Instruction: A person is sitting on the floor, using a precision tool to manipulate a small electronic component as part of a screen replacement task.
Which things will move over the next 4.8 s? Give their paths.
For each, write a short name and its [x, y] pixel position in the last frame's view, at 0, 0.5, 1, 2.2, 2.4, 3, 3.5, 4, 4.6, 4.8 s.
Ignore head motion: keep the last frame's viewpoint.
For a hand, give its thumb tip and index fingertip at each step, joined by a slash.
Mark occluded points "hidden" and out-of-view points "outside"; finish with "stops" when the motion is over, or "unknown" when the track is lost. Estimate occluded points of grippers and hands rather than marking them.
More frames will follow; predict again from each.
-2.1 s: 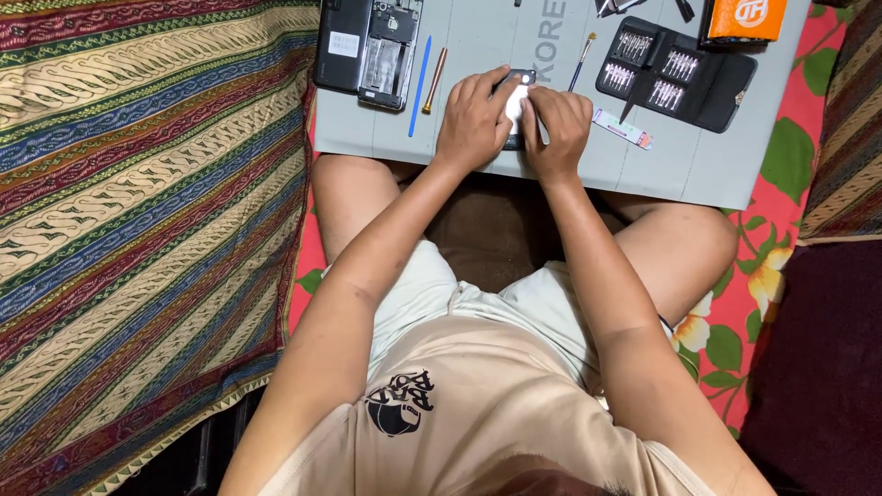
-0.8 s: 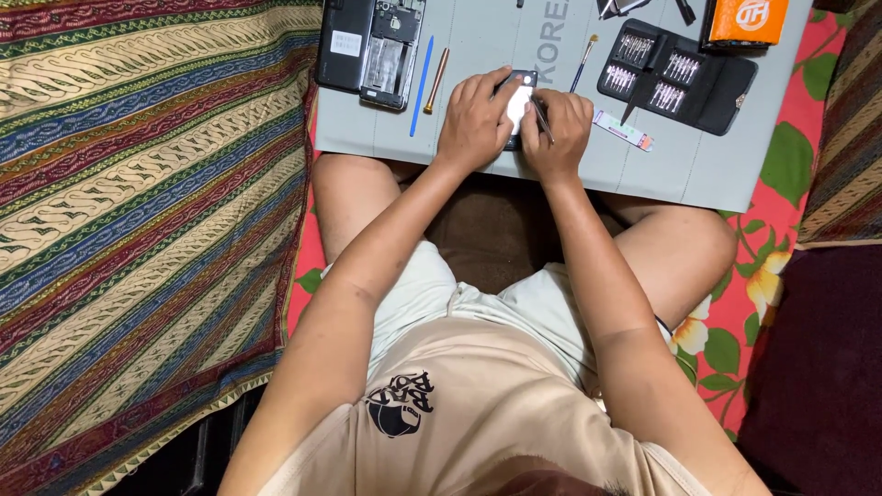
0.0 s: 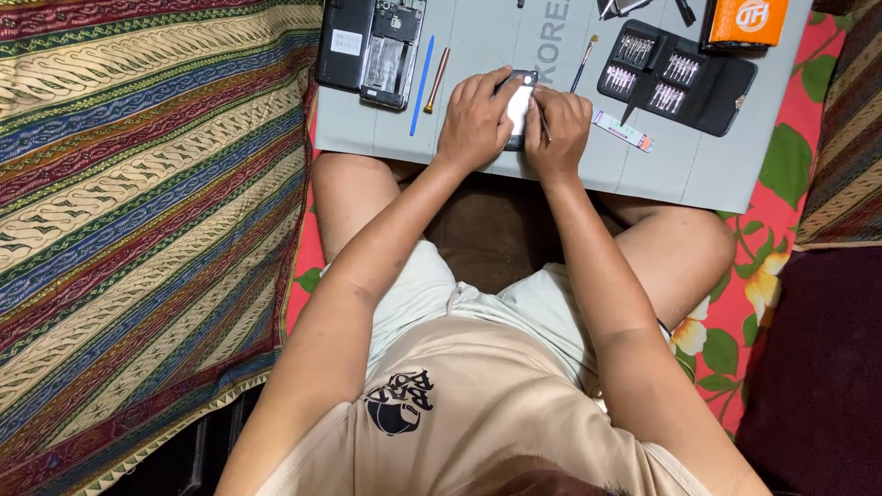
black precision tweezers: [542, 120] [541, 120] [540, 121] [549, 118] [565, 107] [555, 106] [554, 105] [551, 108] stops
right hand: [532, 101]/[534, 95] [531, 101]/[532, 94] [532, 103]/[534, 95] [540, 98]/[541, 91] [553, 93]/[559, 86] [541, 94]/[543, 87] [541, 92]/[542, 85] [537, 94]/[539, 87] stops

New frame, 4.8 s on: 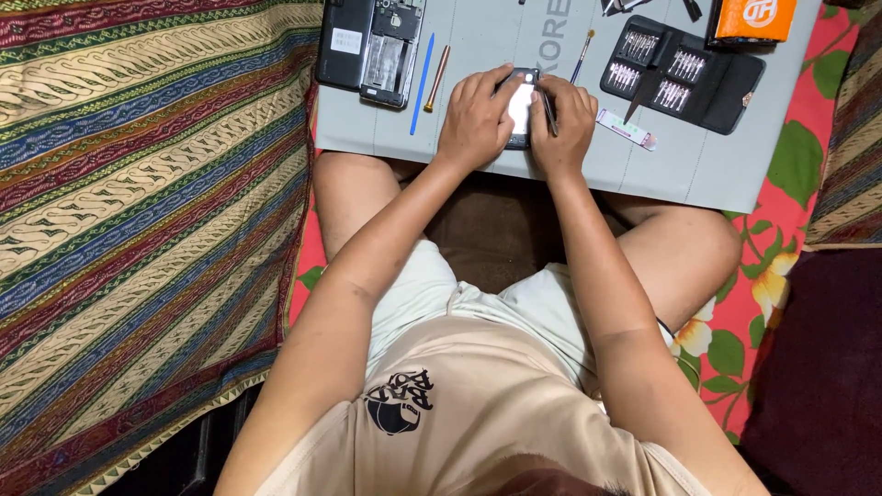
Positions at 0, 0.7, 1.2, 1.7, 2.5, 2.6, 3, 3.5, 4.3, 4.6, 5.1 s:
right hand: [535, 96]/[541, 83] [546, 94]/[549, 78] [548, 91]/[557, 78] [537, 91]/[543, 85] [530, 99]/[534, 91] [535, 99]/[538, 90] [539, 96]/[540, 90] [533, 95]/[534, 91] [531, 97]/[533, 96] stops

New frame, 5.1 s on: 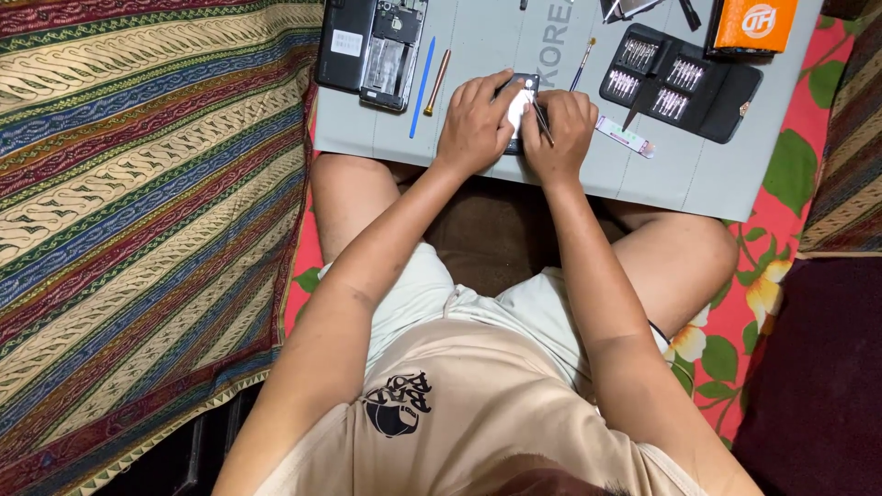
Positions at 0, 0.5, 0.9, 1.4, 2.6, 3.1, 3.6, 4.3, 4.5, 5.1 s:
left hand: [505, 114]/[519, 79] [502, 115]/[517, 80] [501, 118]/[510, 61] [500, 116]/[518, 69] [501, 117]/[516, 80] stops

